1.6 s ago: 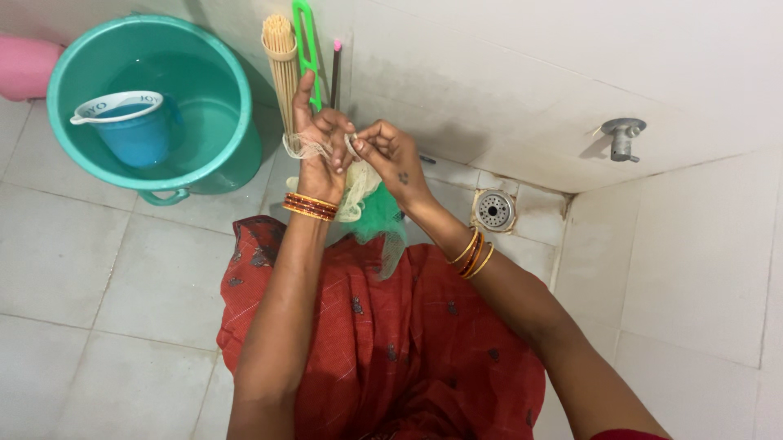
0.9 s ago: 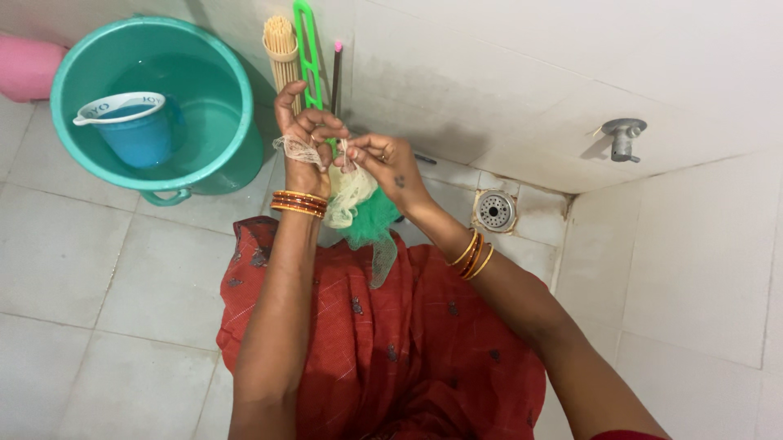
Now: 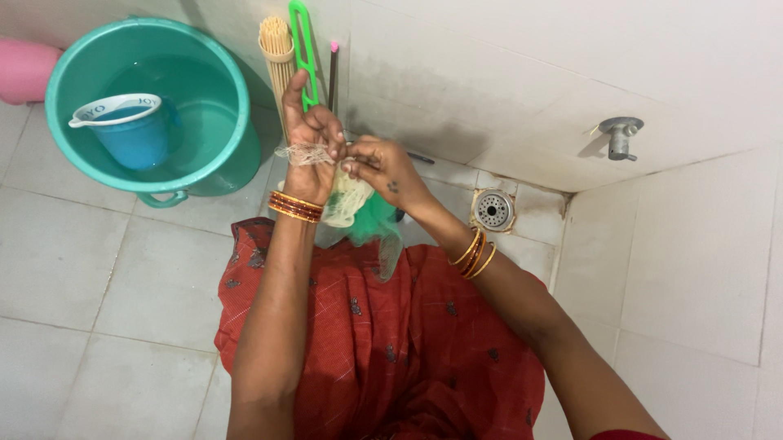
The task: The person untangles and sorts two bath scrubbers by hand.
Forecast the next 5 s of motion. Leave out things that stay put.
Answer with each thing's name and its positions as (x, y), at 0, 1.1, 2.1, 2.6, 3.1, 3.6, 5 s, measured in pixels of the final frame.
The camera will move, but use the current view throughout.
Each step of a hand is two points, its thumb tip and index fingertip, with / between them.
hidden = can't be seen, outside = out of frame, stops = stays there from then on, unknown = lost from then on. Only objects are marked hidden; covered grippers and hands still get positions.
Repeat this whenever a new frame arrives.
cream and green mesh bath scrubber bunch: (360, 205) (366, 211) (363, 206) (368, 202) (377, 222) (351, 197) (358, 199)
left hand: (317, 120)/(303, 71) (343, 128)/(357, 101) (329, 129)/(359, 109) (350, 131)/(367, 117) (382, 149)/(401, 157) (331, 111)/(349, 116) (315, 122)/(353, 120)
right hand: (344, 166)/(339, 160) (354, 166)/(346, 169) (376, 130)/(369, 141) (399, 112)/(391, 95) (383, 125)/(375, 110) (360, 145)/(366, 132) (356, 171)/(355, 170)

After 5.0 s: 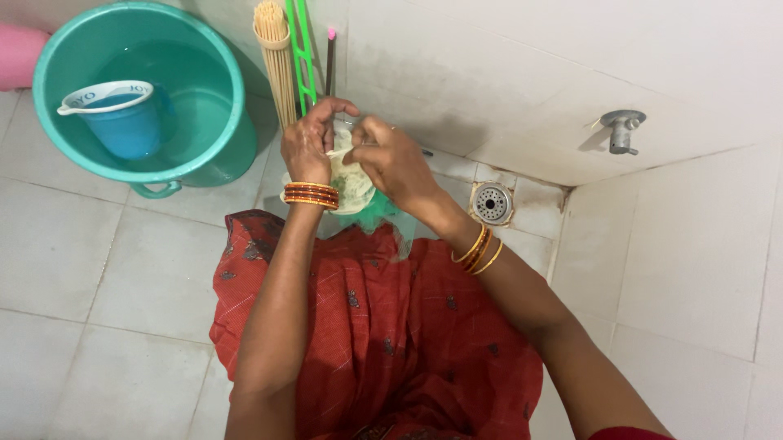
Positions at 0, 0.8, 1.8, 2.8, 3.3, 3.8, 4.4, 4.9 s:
cream and green mesh bath scrubber bunch: (358, 193) (358, 193) (354, 197) (347, 189) (347, 186) (343, 179) (345, 178) (344, 167)
left hand: (314, 113)/(353, 111) (322, 106)/(356, 113) (322, 100)/(360, 119) (322, 112)/(344, 108) (316, 102)/(337, 123) (305, 104)/(323, 116) (315, 126)/(343, 113) (291, 105)/(320, 114)
right hand: (356, 164)/(355, 163) (345, 162)/(352, 151) (363, 149)/(366, 165) (368, 156)/(371, 160) (374, 155)/(381, 156) (378, 149)/(386, 150) (396, 139)/(400, 136) (404, 131)/(408, 131)

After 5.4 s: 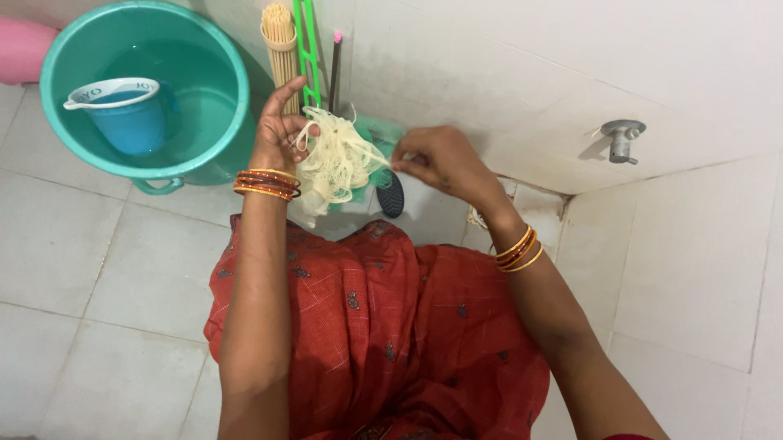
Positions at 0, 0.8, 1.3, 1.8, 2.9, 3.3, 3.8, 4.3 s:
cream and green mesh bath scrubber bunch: (343, 163) (319, 175) (357, 204) (370, 193) (362, 183) (363, 175) (364, 182) (359, 200)
left hand: (273, 113)/(299, 82) (315, 124)/(337, 114) (333, 122)/(362, 111) (359, 133)/(383, 119) (333, 114)/(346, 137) (344, 121)/(349, 143) (333, 112)/(357, 139) (346, 116)/(363, 124)
right hand: (391, 167)/(396, 163) (340, 211)/(343, 202) (350, 192)/(354, 190) (387, 137)/(396, 132) (360, 152)/(369, 145) (367, 144)/(363, 130) (367, 151)/(371, 143) (367, 168)/(363, 171)

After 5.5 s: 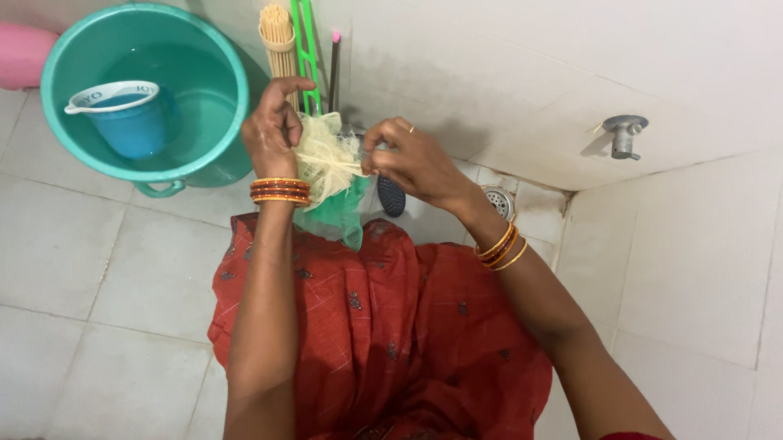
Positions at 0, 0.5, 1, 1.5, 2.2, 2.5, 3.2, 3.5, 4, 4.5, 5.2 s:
cream and green mesh bath scrubber bunch: (333, 177) (337, 174) (351, 188) (414, 86) (410, 93) (386, 118) (358, 88) (300, 56) (306, 60) (353, 88) (340, 82)
left hand: (281, 92)/(309, 83) (307, 101)/(305, 80) (294, 132)/(319, 70) (318, 118)/(334, 110) (393, 148)/(390, 160) (354, 124)/(364, 149) (297, 98)/(304, 124) (264, 102)/(264, 124) (272, 144)/(272, 140) (291, 167)/(294, 157) (286, 167)/(291, 156)
right hand: (367, 169)/(374, 168) (377, 144)/(367, 132) (352, 171)/(350, 152) (452, 81)/(452, 70) (442, 84)/(449, 61) (441, 86)/(455, 58) (438, 88)/(440, 80) (401, 131)/(405, 85) (411, 107)/(418, 67) (419, 98)/(420, 88) (424, 100)/(433, 62)

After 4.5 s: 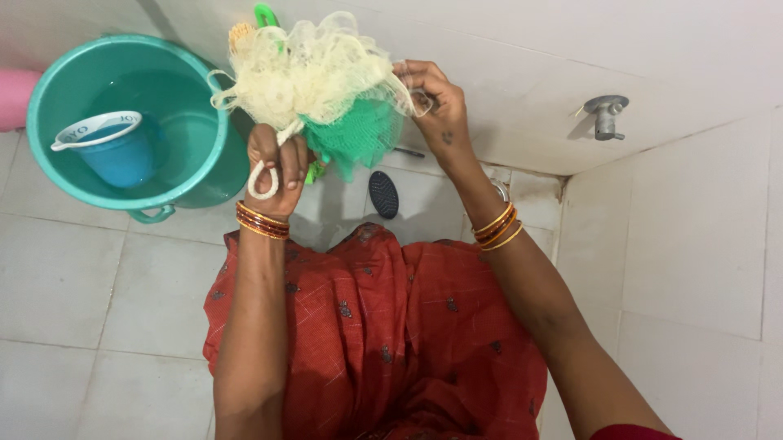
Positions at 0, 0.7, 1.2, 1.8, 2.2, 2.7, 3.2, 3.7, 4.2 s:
cream and green mesh bath scrubber bunch: (321, 92) (308, 87) (316, 93) (331, 107) (367, 132) (402, 174) (377, 177) (369, 199) (354, 184)
left hand: (263, 178)/(268, 167) (259, 179)/(266, 166) (262, 174)/(270, 166) (260, 118)/(272, 126) (258, 107)/(269, 87) (334, 121)/(364, 96) (343, 124)/(370, 99) (370, 135)/(382, 155) (324, 116)/(353, 121)
right hand: (394, 96)/(393, 85) (397, 97)/(403, 58) (414, 85)/(417, 58) (442, 68)/(435, 64) (435, 69)/(427, 67) (382, 124)/(376, 113) (374, 122)/(368, 116) (365, 125)/(361, 116) (385, 95)/(384, 74)

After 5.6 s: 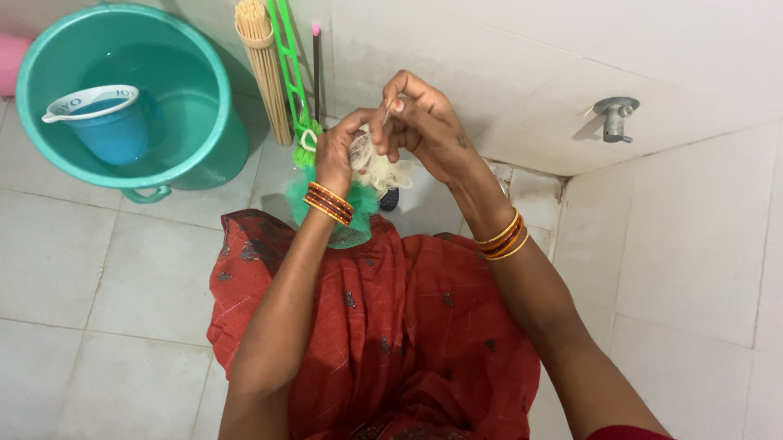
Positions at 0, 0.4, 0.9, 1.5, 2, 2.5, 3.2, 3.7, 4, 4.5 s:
cream and green mesh bath scrubber bunch: (362, 181) (378, 172) (363, 166) (322, 153) (345, 139) (373, 192) (344, 144) (350, 137) (350, 137) (337, 128)
left hand: (354, 115)/(384, 119) (336, 131)/(384, 109) (319, 101)/(344, 84) (298, 99)/(337, 86) (347, 135)/(385, 128) (315, 144)/(348, 123) (277, 120)/(284, 84) (288, 139)/(294, 85) (294, 142)/(308, 82) (294, 141)/(310, 82)
right hand: (396, 98)/(393, 107) (390, 101)/(390, 104) (387, 98)/(388, 103) (363, 124)/(361, 128) (366, 120)/(365, 114) (357, 117)/(354, 118) (354, 130)/(341, 110) (337, 162)/(327, 145) (340, 158)/(333, 142) (344, 153)/(343, 144)

